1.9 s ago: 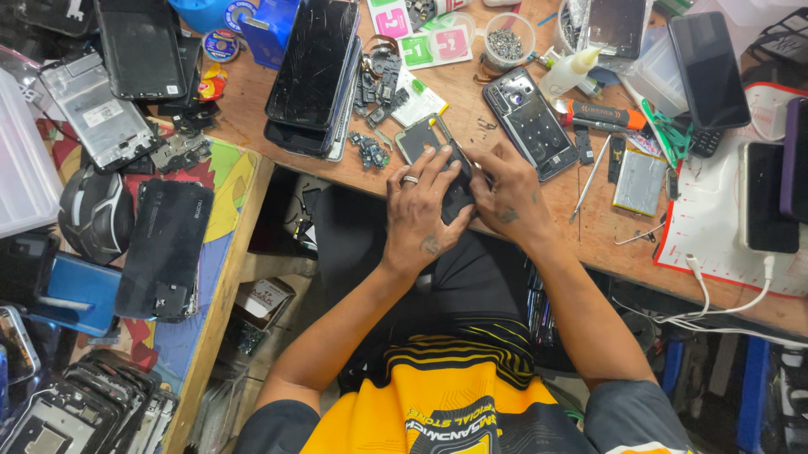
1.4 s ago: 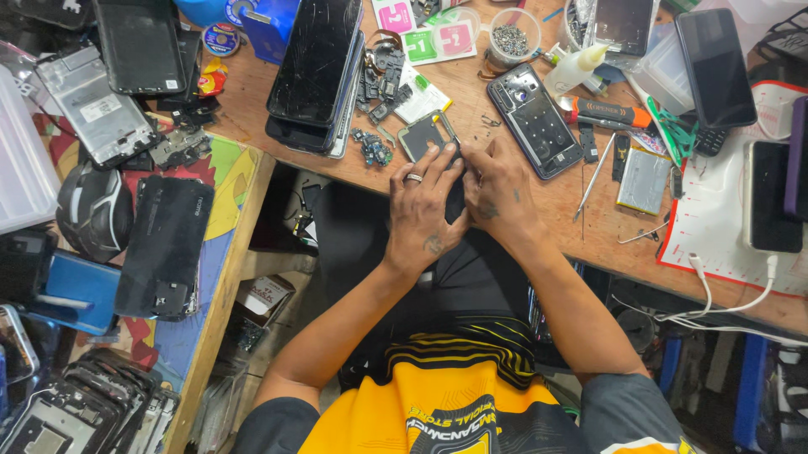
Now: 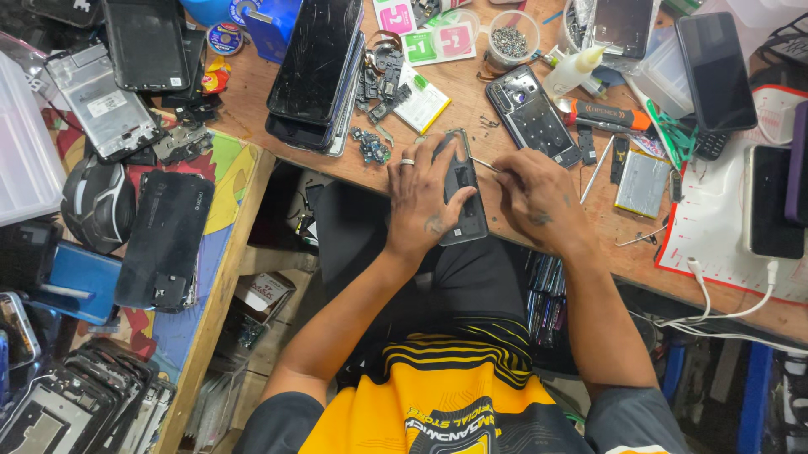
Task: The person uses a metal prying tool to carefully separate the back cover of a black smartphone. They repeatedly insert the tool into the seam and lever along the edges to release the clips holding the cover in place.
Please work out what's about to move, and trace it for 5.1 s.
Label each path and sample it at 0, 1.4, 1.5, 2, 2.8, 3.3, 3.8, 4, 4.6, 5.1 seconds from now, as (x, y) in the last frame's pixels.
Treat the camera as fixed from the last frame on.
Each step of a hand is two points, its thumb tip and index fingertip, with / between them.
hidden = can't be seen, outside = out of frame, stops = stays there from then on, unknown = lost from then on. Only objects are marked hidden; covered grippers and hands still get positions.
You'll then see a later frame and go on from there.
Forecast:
metal prying tool: (487, 165) (473, 143) (473, 143) (462, 145) (489, 136) (487, 157) (487, 159) (473, 156) (460, 145) (462, 140)
right hand: (501, 175)/(498, 166) (465, 156)/(483, 150) (469, 155)/(483, 151) (469, 157)/(483, 153) (483, 141)/(498, 156) (514, 179)/(496, 157) (497, 176)/(498, 161) (480, 168)/(485, 163) (473, 164)/(484, 156) (471, 161)/(486, 149)

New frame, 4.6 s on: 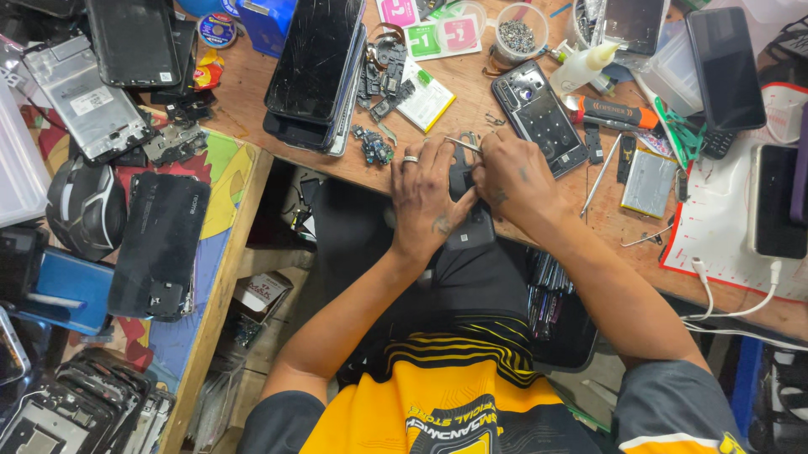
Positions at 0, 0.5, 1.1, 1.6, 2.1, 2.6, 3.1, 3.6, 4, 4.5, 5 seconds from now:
metal prying tool: (466, 145) (467, 140) (463, 144) (474, 129) (492, 109) (476, 142) (476, 129) (492, 122) (516, 121) (492, 167) (484, 155)
left hand: (481, 189)/(455, 130) (480, 192)/(457, 135) (481, 194)/(465, 152) (482, 191)/(472, 137) (484, 192)/(474, 139) (484, 194)/(465, 141) (481, 190)/(468, 139) (483, 190)/(471, 141) (479, 175)/(464, 134) (457, 170)/(459, 134) (453, 166)/(456, 129)
right hand: (479, 165)/(490, 157) (476, 161)/(491, 150) (481, 166)/(494, 151) (484, 146)/(495, 136) (493, 126)/(500, 124) (476, 150)/(482, 141) (474, 143)/(487, 141) (498, 117)/(500, 126) (522, 123)/(525, 153) (489, 178)/(494, 171) (485, 165)/(500, 166)

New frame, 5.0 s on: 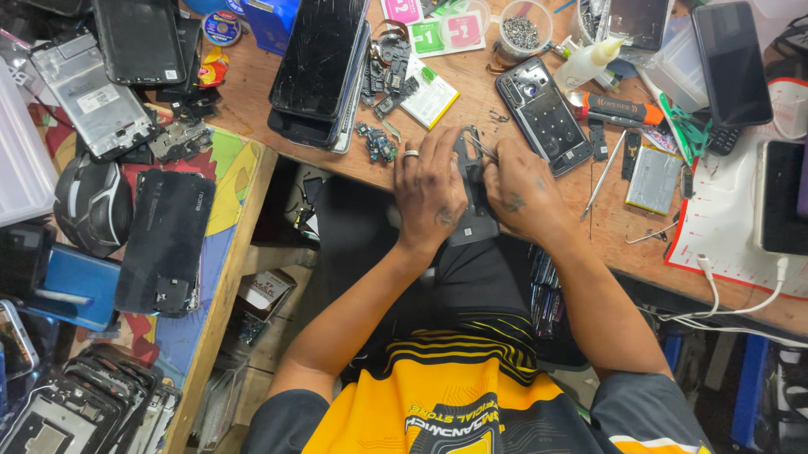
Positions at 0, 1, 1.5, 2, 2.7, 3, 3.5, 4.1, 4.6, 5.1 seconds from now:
metal prying tool: (485, 150) (487, 164) (492, 169) (488, 164) (488, 161) (488, 162) (498, 160) (485, 163) (483, 157) (483, 143)
left hand: (453, 161)/(456, 123) (471, 175)/(457, 129) stops
right hand: (486, 160)/(501, 161) (501, 189)/(492, 174) (504, 183)/(494, 162) (500, 178)/(501, 171) (498, 169)/(502, 167) (495, 171)/(501, 165) (503, 171)/(508, 160) (494, 187)/(489, 174) (490, 186)/(489, 175) (487, 159)/(488, 145)

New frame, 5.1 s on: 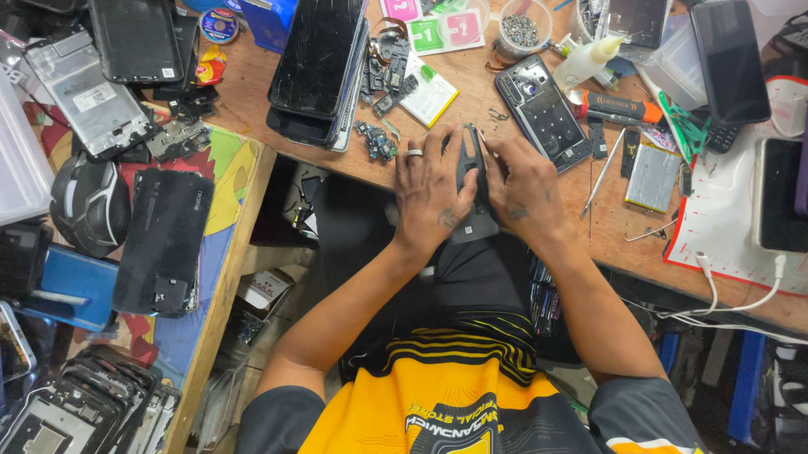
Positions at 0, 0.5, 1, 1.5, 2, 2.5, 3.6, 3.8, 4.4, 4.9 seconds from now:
right hand: (486, 156)/(487, 142) (492, 182)/(487, 165) (488, 175)/(482, 157) (494, 161)/(492, 147) (488, 177)/(483, 160) (484, 166)/(480, 153) (486, 169)/(478, 149) (484, 166)/(476, 143) (493, 150)/(491, 130) (485, 167)/(479, 152)

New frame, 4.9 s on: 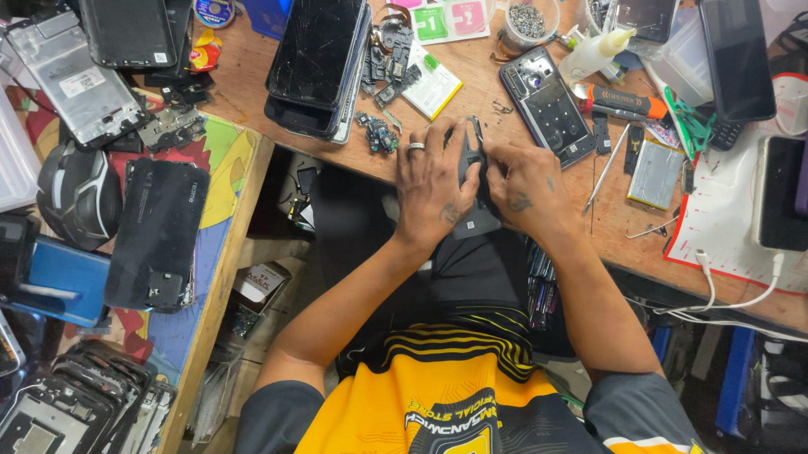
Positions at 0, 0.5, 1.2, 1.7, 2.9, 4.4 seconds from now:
black smartphone: (470, 178) (469, 177) (470, 178) (473, 176) (450, 174) (453, 175)
metal prying tool: (482, 141) (479, 131) (525, 123) (506, 143) (482, 161) (483, 146)
right hand: (489, 162)/(484, 146) (485, 151)/(481, 134) (526, 131)/(522, 131) (511, 142)/(507, 142) (496, 170)/(489, 163) (501, 156)/(488, 144)

